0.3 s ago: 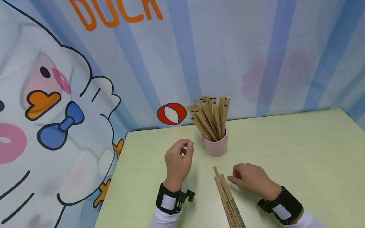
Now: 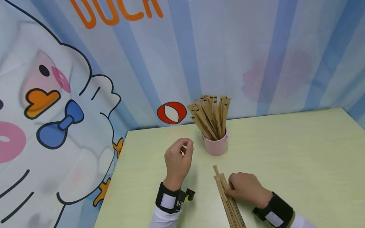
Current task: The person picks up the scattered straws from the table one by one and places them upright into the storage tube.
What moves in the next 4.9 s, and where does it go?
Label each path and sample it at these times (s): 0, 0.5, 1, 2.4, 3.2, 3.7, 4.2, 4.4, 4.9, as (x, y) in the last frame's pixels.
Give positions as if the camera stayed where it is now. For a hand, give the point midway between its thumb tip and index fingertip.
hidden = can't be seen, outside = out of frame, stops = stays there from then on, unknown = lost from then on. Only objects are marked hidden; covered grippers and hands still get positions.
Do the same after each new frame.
brown paper-wrapped straw: (234, 202) (233, 202) (238, 196) (223, 114) (224, 117) hidden hidden hidden hidden
left hand: (191, 140) (191, 141) (191, 140) (187, 139) (186, 140) (187, 140) (189, 140) (193, 142) (206, 161)
right hand: (226, 185) (226, 186) (229, 177) (219, 109) (216, 127) (226, 130) (235, 137) stops

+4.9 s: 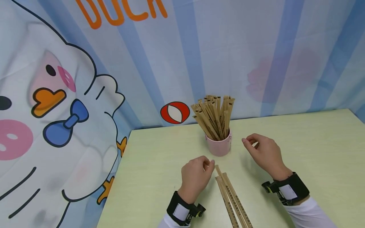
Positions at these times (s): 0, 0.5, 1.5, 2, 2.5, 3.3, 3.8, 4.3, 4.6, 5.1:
brown paper-wrapped straw: (229, 205) (230, 205) (222, 205) (218, 204) (210, 190) (194, 109) (204, 124) (206, 126) hidden hidden
left hand: (209, 161) (217, 185) (218, 185) (217, 186) (208, 161) (188, 104) (199, 116) (205, 126) (203, 125) (190, 132)

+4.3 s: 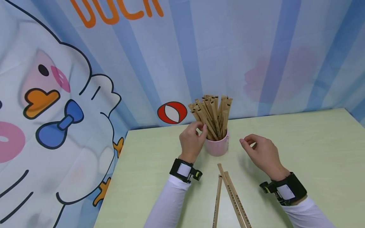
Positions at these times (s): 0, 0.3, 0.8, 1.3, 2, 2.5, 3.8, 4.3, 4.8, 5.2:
brown paper-wrapped straw: (238, 200) (238, 200) (238, 200) (238, 200) (239, 202) (240, 202) (225, 109) (222, 119) (222, 119) hidden
left hand: (203, 125) (201, 125) (187, 132) (188, 137) stops
right hand: (237, 140) (238, 140) (238, 140) (237, 143) (231, 182) (233, 182) (225, 105) (218, 118) (217, 124) (228, 122)

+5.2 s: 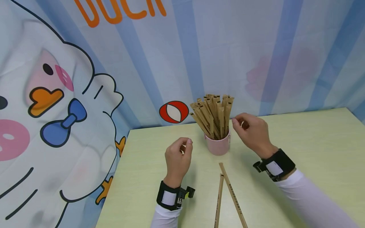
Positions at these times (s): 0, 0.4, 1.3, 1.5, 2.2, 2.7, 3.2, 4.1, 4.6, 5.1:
brown paper-wrapped straw: (219, 202) (219, 202) (219, 202) (219, 203) (215, 200) (209, 186) (183, 114) (205, 125) (205, 125) hidden
left hand: (190, 139) (191, 139) (211, 168) (215, 185) (210, 182) (202, 163) (181, 114) (202, 127) (202, 129) (190, 138)
right hand: (230, 121) (241, 132) (237, 137) (236, 137) (236, 138) stops

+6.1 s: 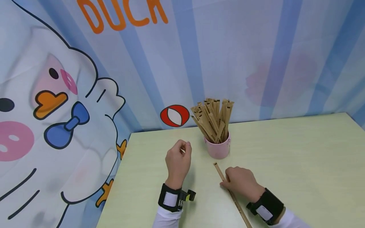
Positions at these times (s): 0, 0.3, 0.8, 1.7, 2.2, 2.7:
brown paper-wrapped straw: (232, 195) (234, 195) (231, 189) (243, 104) (223, 123) (224, 122)
right hand: (222, 179) (224, 180) (223, 173) (239, 106) (222, 123) unknown

